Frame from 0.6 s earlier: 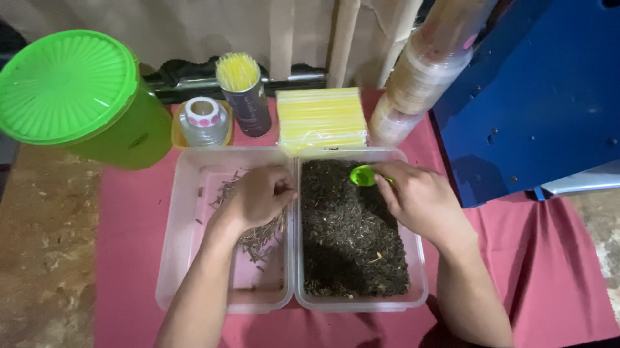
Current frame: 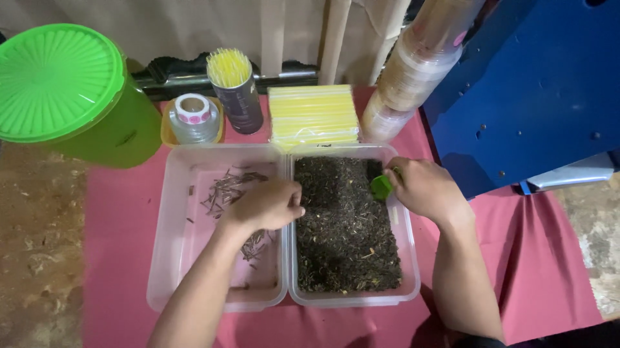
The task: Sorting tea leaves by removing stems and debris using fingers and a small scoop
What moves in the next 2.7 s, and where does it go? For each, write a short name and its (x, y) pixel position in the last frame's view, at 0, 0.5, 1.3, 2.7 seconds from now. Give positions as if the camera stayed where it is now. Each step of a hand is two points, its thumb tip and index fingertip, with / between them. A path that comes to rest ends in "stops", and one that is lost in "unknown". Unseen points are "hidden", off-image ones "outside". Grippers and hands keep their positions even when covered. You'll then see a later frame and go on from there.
small green plastic scoop: (384, 185) (358, 180) (364, 220) (334, 220)
left hand: (301, 212)/(292, 216) (298, 208)/(291, 201) (298, 205)/(291, 201) (294, 198)/(289, 199)
right hand: (390, 175)/(386, 176) (368, 182)/(358, 173) (365, 204)/(363, 216) (330, 210)/(337, 222)

